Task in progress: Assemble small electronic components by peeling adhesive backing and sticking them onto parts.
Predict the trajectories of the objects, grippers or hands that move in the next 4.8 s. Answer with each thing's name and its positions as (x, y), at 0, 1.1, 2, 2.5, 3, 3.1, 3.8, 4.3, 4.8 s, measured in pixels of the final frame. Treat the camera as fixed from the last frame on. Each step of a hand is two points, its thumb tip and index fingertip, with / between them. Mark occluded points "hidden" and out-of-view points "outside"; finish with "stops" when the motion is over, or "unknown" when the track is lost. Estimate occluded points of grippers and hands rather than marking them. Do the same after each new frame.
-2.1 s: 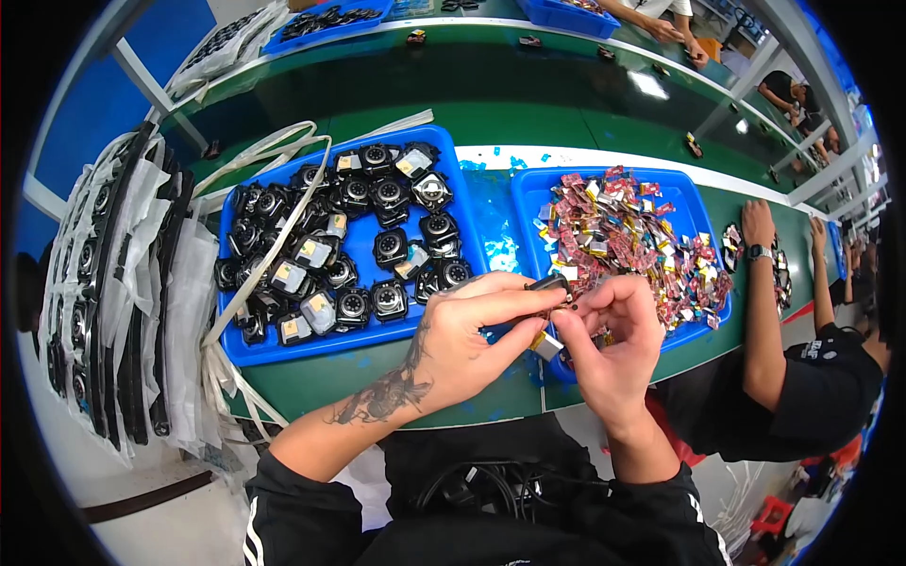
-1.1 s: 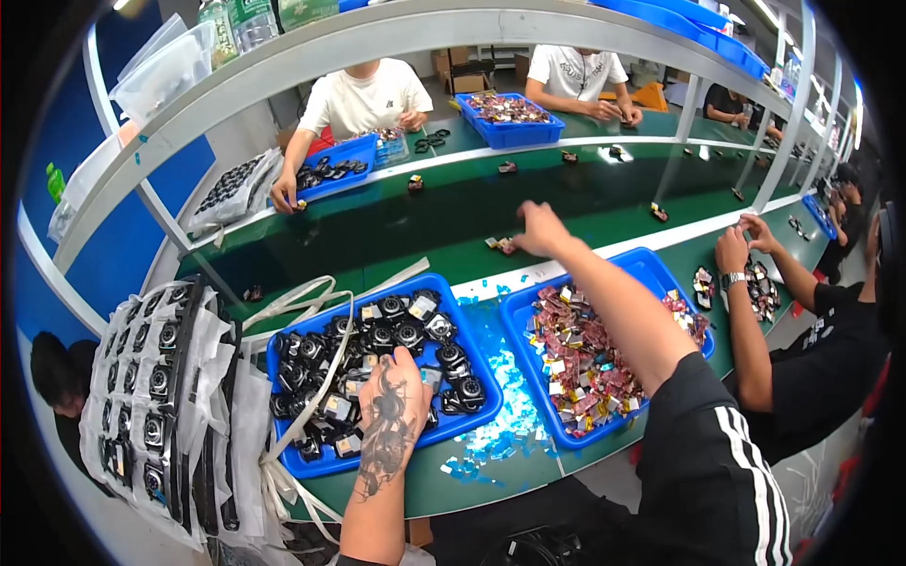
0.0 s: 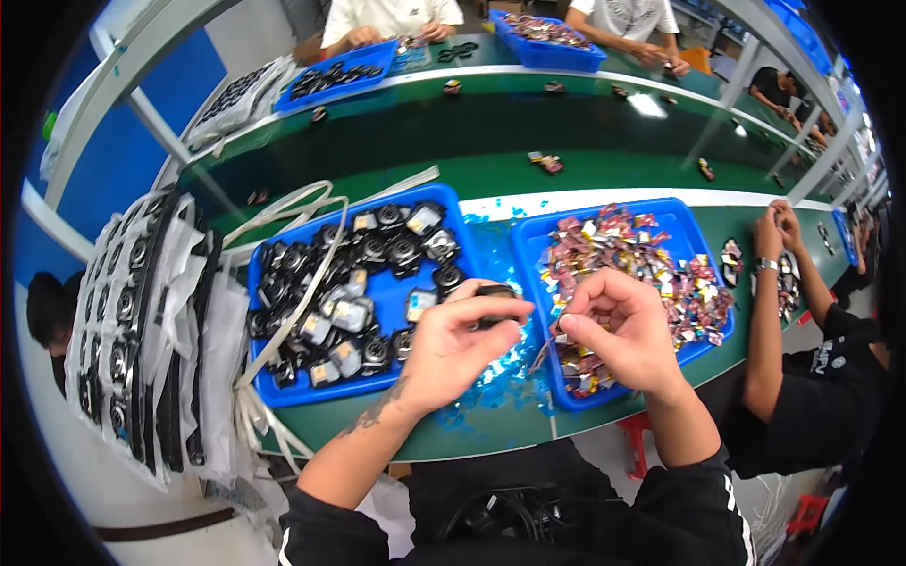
black watch case: (494, 301) (483, 331) (498, 333) (510, 307) (512, 305) (511, 306) (505, 296) (530, 328) (537, 345)
red circuit board with battery: (548, 344) (498, 350) (510, 362) (496, 361) (504, 351) (506, 349) (516, 336) (548, 358) (557, 365)
left hand: (519, 334)/(529, 309) (521, 342)/(518, 332) (522, 351)/(532, 343) (507, 334)/(505, 268) (513, 339)/(523, 277) (512, 338)/(522, 277) (496, 329)/(519, 302) (520, 359)/(547, 334) (527, 375)/(541, 364)
right hand: (567, 318)/(575, 310) (533, 328)/(541, 315) (539, 340)/(528, 321) (520, 337)/(524, 324) (522, 329)/(530, 320) (523, 328)/(531, 318) (540, 350)/(550, 329) (558, 369)/(551, 350) (564, 367)/(562, 359)

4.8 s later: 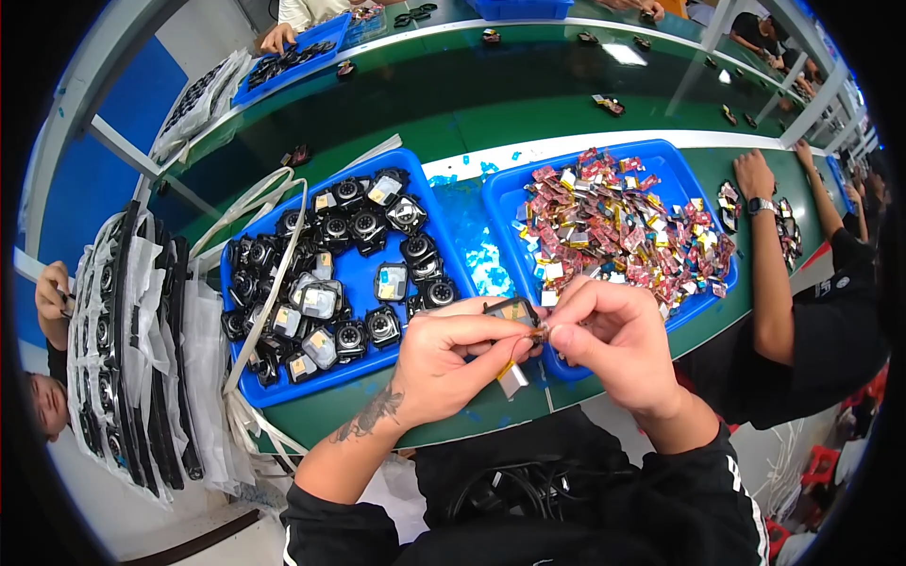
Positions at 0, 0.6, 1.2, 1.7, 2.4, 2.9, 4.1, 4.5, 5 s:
black watch case: (511, 317) (468, 312) (380, 263) (488, 123) (522, 102) stops
red circuit board with battery: (529, 345) (487, 328) (400, 286) (479, 123) (514, 98) stops
black watch case: (391, 282) (391, 282) (391, 282) (393, 272) (396, 256) (423, 256) (460, 294) (451, 291) (464, 267)
red circuit board with battery: hidden hidden hidden hidden (596, 206) (626, 170) (527, 309) (502, 291) (482, 307)
left hand: (512, 347)/(526, 333) (509, 336)/(530, 284) (459, 287)/(447, 239) (416, 281)/(394, 266) (407, 247)/(399, 245) (441, 261)/(442, 225) (508, 325)/(502, 310) (490, 302)/(492, 282) (467, 285)/(450, 233)
right hand: (550, 337)/(547, 329) (539, 324)/(559, 288) (528, 238)/(530, 204) (510, 123)/(522, 113) (607, 208)/(604, 200) (633, 176)/(631, 164) (518, 293)/(516, 300) (510, 288)/(504, 275) (505, 289)/(492, 270)

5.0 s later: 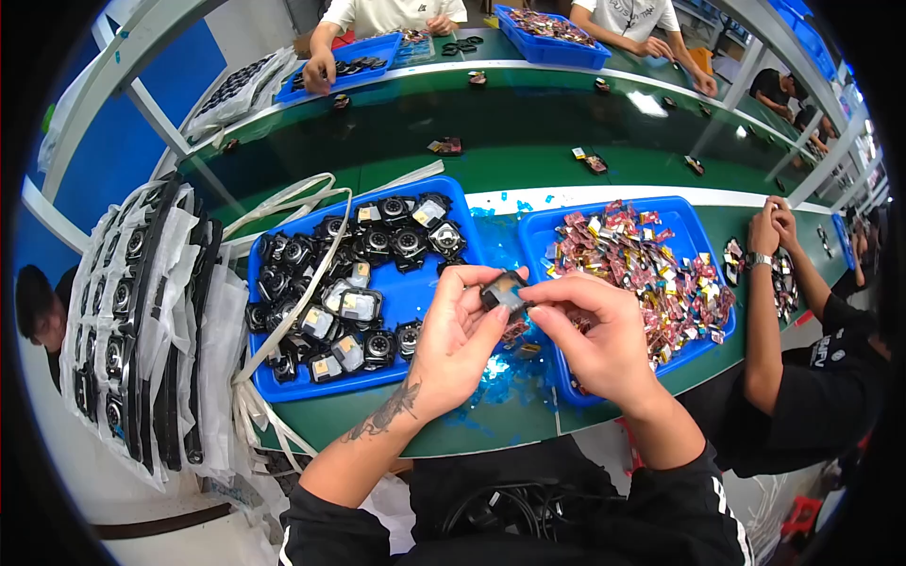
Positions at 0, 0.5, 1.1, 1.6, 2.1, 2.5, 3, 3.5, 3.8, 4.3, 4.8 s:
black watch case: (505, 294) (497, 306) (513, 307) (544, 313) (542, 313) (544, 323) (547, 311) (542, 332) (547, 339) (550, 328) (551, 338)
red circuit board with battery: (518, 331) (532, 330) (569, 385) (542, 357) (539, 354) (546, 363) (548, 349) (563, 355) (570, 359) (560, 348) (566, 343)
left hand: (504, 310)/(494, 262) (520, 329)/(524, 318) (525, 344)/(536, 306) (527, 340)/(533, 282) (526, 341)/(535, 283) (528, 348)/(542, 295) (522, 327)/(531, 274) (540, 356)/(556, 332) (546, 362)/(553, 343) (544, 365)/(557, 326) (544, 357)/(557, 314)
right hand: (540, 317)/(531, 299) (541, 330)/(531, 315) (580, 374)/(576, 351) (549, 335)/(552, 324) (546, 329)/(548, 322) (555, 334)/(559, 334) (551, 358)/(563, 340) (574, 350)/(572, 338) (584, 358)/(589, 350) (573, 356)/(599, 324) (563, 348)/(586, 320)

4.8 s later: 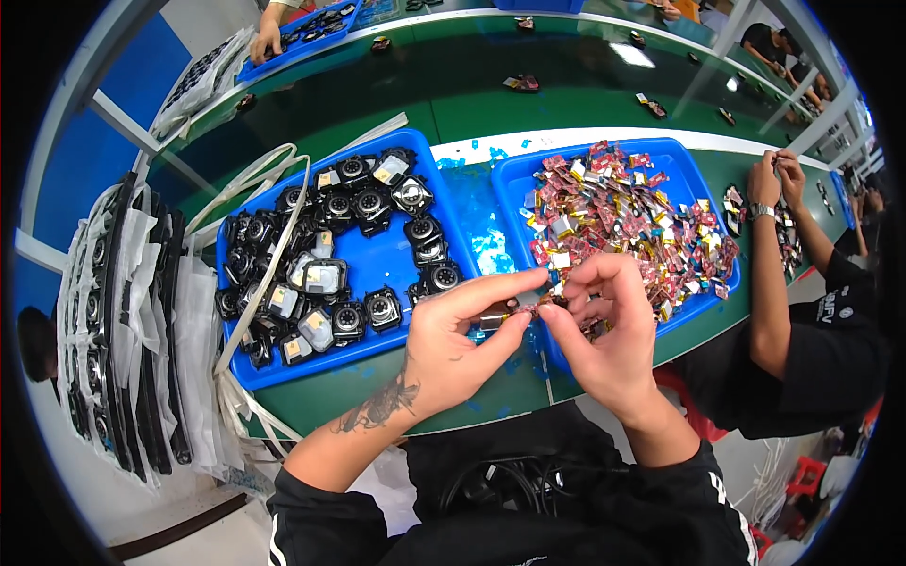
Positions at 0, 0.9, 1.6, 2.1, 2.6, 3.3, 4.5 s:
black watch case: (528, 299) (507, 110) (537, 86) stops
red circuit board with battery: (545, 303) (497, 111) (533, 88) stops
black watch case: hidden hidden (417, 251) (451, 245) (443, 249) (471, 290) (463, 293)
red circuit board with battery: hidden hidden hidden (586, 199) (633, 193) (532, 307) (513, 302)
right hand: (546, 308)/(569, 275) (504, 112)/(516, 90) (420, 278)/(411, 232) (592, 203)/(593, 191) (630, 200)/(629, 188) (527, 268)/(532, 262) (518, 274)/(501, 256)

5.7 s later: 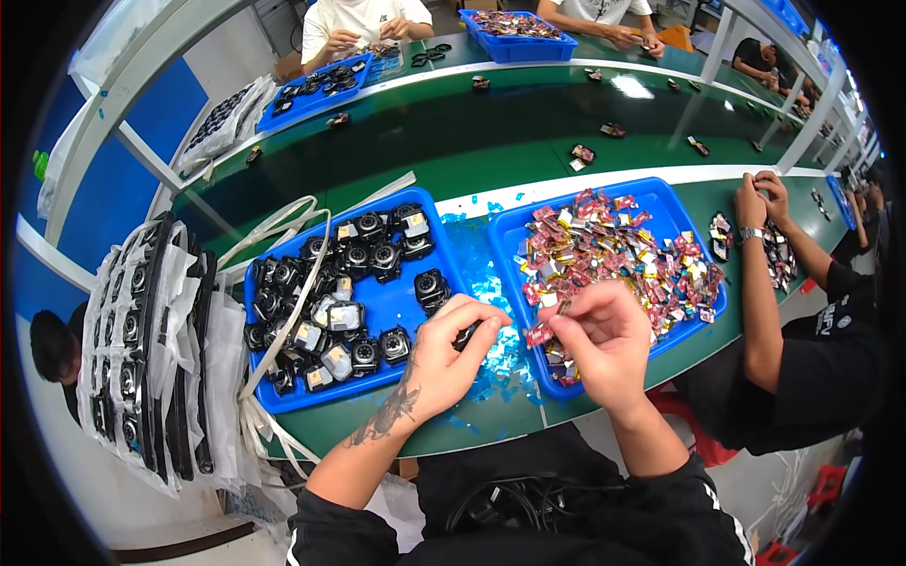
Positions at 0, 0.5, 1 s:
red circuit board with battery: (541, 333) (511, 378) (538, 340)
left hand: (495, 329)/(504, 322) (517, 356)/(523, 345) (488, 318)/(499, 306)
right hand: (555, 322)/(564, 306) (526, 369)/(528, 323) (558, 329)/(539, 311)

